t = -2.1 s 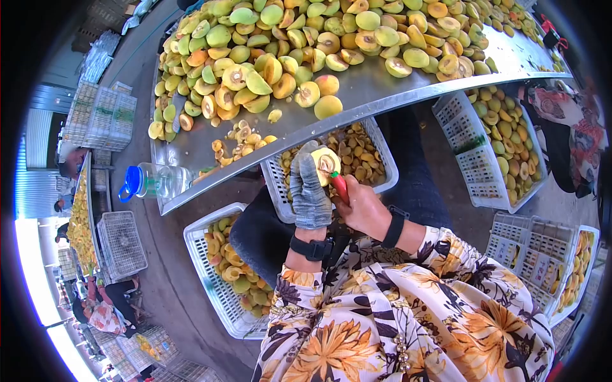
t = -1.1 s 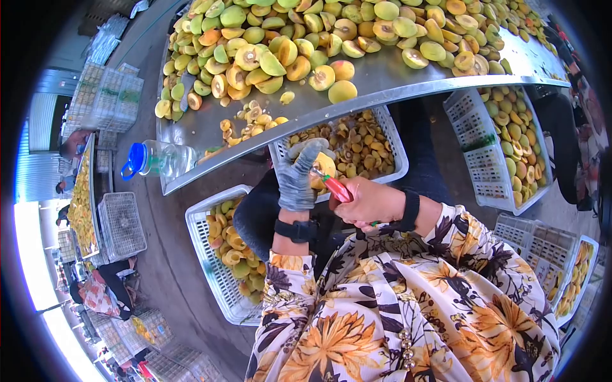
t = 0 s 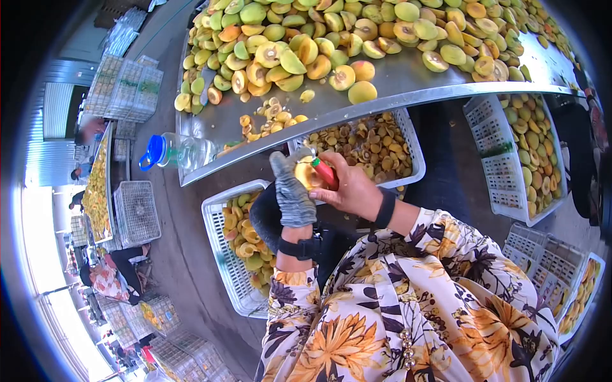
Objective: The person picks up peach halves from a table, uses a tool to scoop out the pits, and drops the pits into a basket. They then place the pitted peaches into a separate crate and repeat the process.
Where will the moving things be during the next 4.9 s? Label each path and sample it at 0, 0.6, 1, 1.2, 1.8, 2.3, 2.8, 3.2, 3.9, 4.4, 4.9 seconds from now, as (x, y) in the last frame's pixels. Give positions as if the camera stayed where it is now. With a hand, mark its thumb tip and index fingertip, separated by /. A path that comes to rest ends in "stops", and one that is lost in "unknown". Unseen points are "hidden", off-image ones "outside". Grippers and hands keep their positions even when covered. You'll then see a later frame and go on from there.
red-handled pitting tool: (323, 171) (366, 161) (425, 160) (412, 153) (346, 145) (355, 178) (343, 195) (340, 199) (354, 175) (316, 194) (320, 209)
yellow-green peach half: (342, 77) (342, 77) (350, 75) (349, 95) (326, 157) (337, 158) (331, 177) (325, 182) (286, 161) (291, 175) (305, 183)
left hand: (267, 157)/(305, 150) (246, 189)/(234, 179) (353, 81)/(345, 61) (356, 93)/(338, 75) (299, 141)/(316, 132) (315, 149)/(317, 133) (323, 154)/(332, 153) (320, 160)/(332, 160) (256, 151)/(280, 142) (259, 164)/(283, 151) (286, 165)/(300, 158)
right hand: (313, 192)/(327, 156) (366, 174)/(377, 165) (416, 173)/(423, 162) (407, 165)/(412, 149) (337, 159)/(345, 139) (351, 194)/(357, 181) (348, 210)/(348, 197) (346, 217)/(346, 208) (350, 206)/(342, 199) (320, 211)/(323, 195) (327, 234)/(327, 232)

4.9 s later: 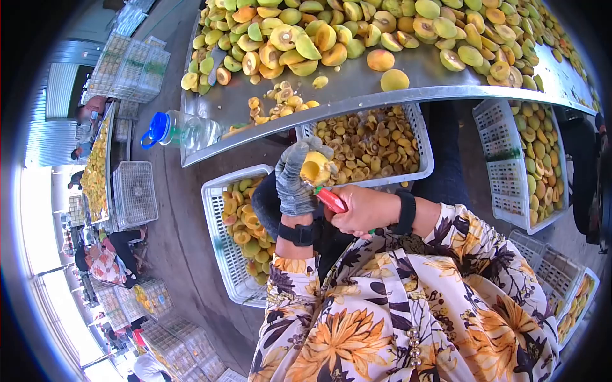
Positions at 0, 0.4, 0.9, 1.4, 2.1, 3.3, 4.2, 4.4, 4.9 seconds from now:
red-handled pitting tool: (329, 198) (344, 193) (371, 172) (407, 191) (383, 147) (367, 158) (362, 184) (358, 189) (366, 178)
yellow-green peach half: (316, 169) (321, 149) hidden hidden hidden hidden hidden hidden hidden
round yellow peach half: (394, 80) (394, 80) (394, 80) (400, 77) (353, 120) (339, 185) (350, 164) (345, 174) (354, 159)
left hand: (297, 149)/(313, 143) (286, 131)/(320, 127) (240, 169)/(231, 166) (410, 81)/(382, 67) (311, 98)/(344, 97) (332, 161)/(344, 153) (329, 145)/(336, 134) (335, 145)/(347, 141) (330, 142)/(336, 131)
right hand: (336, 224)/(335, 222) (348, 220)/(338, 216) (371, 191)/(379, 179) (402, 206)/(414, 194) (379, 163)/(385, 146) (385, 167)/(385, 157) (363, 198)/(368, 182) (364, 204)/(365, 188) (366, 194)/(368, 179)

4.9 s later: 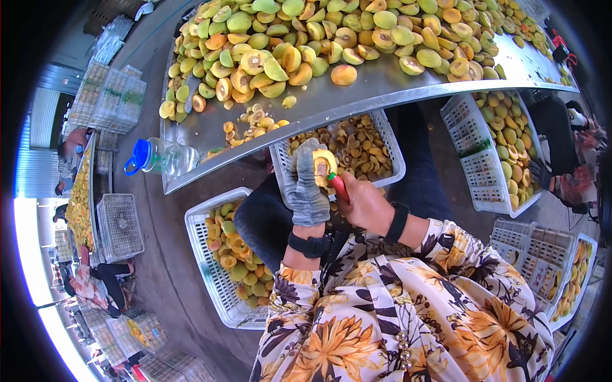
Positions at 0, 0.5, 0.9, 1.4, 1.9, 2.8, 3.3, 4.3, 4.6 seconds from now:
red-handled pitting tool: (338, 185) (335, 190) (333, 197) (332, 202) (330, 203) (347, 158) (339, 70) (324, 173) (331, 182)
round yellow peach half: (324, 167) (317, 178) (321, 179) (319, 184) (319, 181) (225, 225) hidden hidden hidden
red-blushed orange peach half: (343, 74) (343, 74) (343, 74) (343, 74) (343, 74) (343, 74) (339, 75) (302, 166) (309, 169)
left hand: (301, 154)/(306, 145) (307, 154)/(320, 151) (310, 158)/(307, 153) (311, 164)/(318, 160) (309, 162)/(316, 159) (229, 218)/(216, 211) (223, 272)/(219, 275) (278, 159)/(285, 149) (289, 157)/(292, 149)
right hand: (341, 200)/(340, 185) (343, 206)/(339, 193) (337, 216)/(333, 204) (338, 224)/(336, 217) (332, 229)/(328, 225) (350, 169)/(355, 155) (342, 84)/(339, 67) (322, 187)/(329, 176) (335, 194)/(336, 181)

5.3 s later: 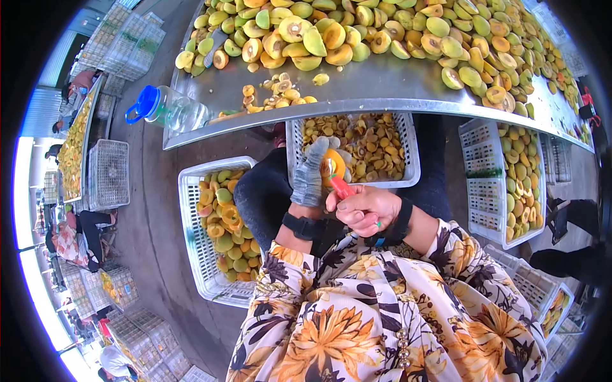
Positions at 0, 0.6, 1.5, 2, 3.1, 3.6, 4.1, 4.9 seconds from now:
red-handled pitting tool: (339, 187) (337, 45) (342, 133) (352, 167) (338, 189) (331, 185) (349, 176) (371, 172)
large green-skinned peach half: (314, 42) (314, 42) (303, 130) (328, 145) (328, 162) (329, 157) (249, 179) hidden
left hand: (322, 144)/(329, 145) (213, 230)/(203, 227) (268, 124)/(304, 116) (315, 143)/(317, 122) (322, 148)/(322, 137) (316, 141)/(315, 130) (251, 178)/(239, 161) (237, 120)/(229, 110)
right hand: (341, 207)/(332, 206) (326, 64)/(347, 49) (329, 152)/(331, 124) (346, 182)/(357, 171) (338, 211)/(336, 205) (329, 211)/(325, 208) (347, 196)/(347, 191) (370, 185)/(375, 166)

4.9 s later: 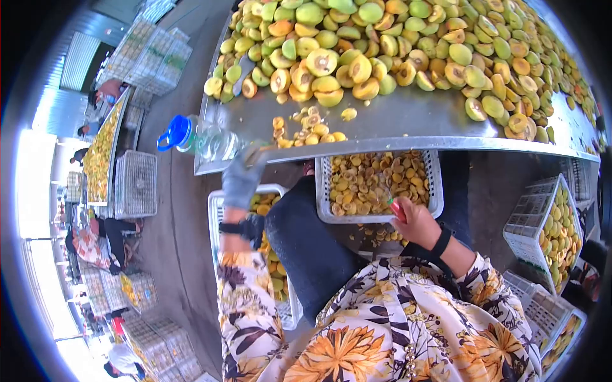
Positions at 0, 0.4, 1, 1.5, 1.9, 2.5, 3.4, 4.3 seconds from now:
red-handled pitting tool: (396, 209) (426, 223) (397, 176) (382, 215) (387, 228) (374, 235) (368, 235) (368, 235)
large pale yellow peach half: (321, 62) (325, 61) (375, 190) (358, 200) (380, 211) (369, 220) (360, 217) (358, 215)
left hand: (268, 158)/(260, 146) (343, 96)/(323, 72) (351, 175)/(357, 164) (334, 184)/(350, 182) (358, 193)/(363, 177) (364, 195)/(367, 190) (353, 186)/(365, 189) (348, 177)/(363, 178)
right hand: (394, 222)/(399, 203) (418, 233)/(425, 219) (377, 203)/(382, 173) (375, 231)/(383, 209) (387, 242)/(390, 230) (375, 249)/(378, 239) (365, 260)/(361, 254) (362, 258)/(356, 251)

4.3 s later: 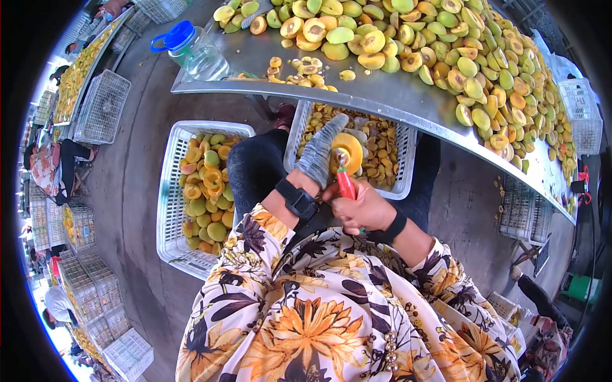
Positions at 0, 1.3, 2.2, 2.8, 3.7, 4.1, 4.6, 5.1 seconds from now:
red-handled pitting tool: (345, 182) (417, 172) (381, 140) (358, 155) (352, 163) (344, 172) (348, 167) (342, 166)
green peach half with pale flesh: (339, 35) (350, 38) (348, 150) (336, 128) (345, 138) (339, 147) (345, 145) (340, 144)
left hand: (345, 115)/(356, 123) (354, 37)/(353, 28) (332, 105)/(353, 123) (323, 101)/(337, 100) (341, 102)/(354, 112) (345, 107)/(356, 119) (345, 112)/(350, 115) (338, 118)/(346, 116)
right hand: (334, 204)/(328, 197) (402, 179)/(415, 159) (362, 154)/(373, 136) (345, 164)/(360, 155) (346, 178)/(351, 170) (344, 183)/(347, 174) stops

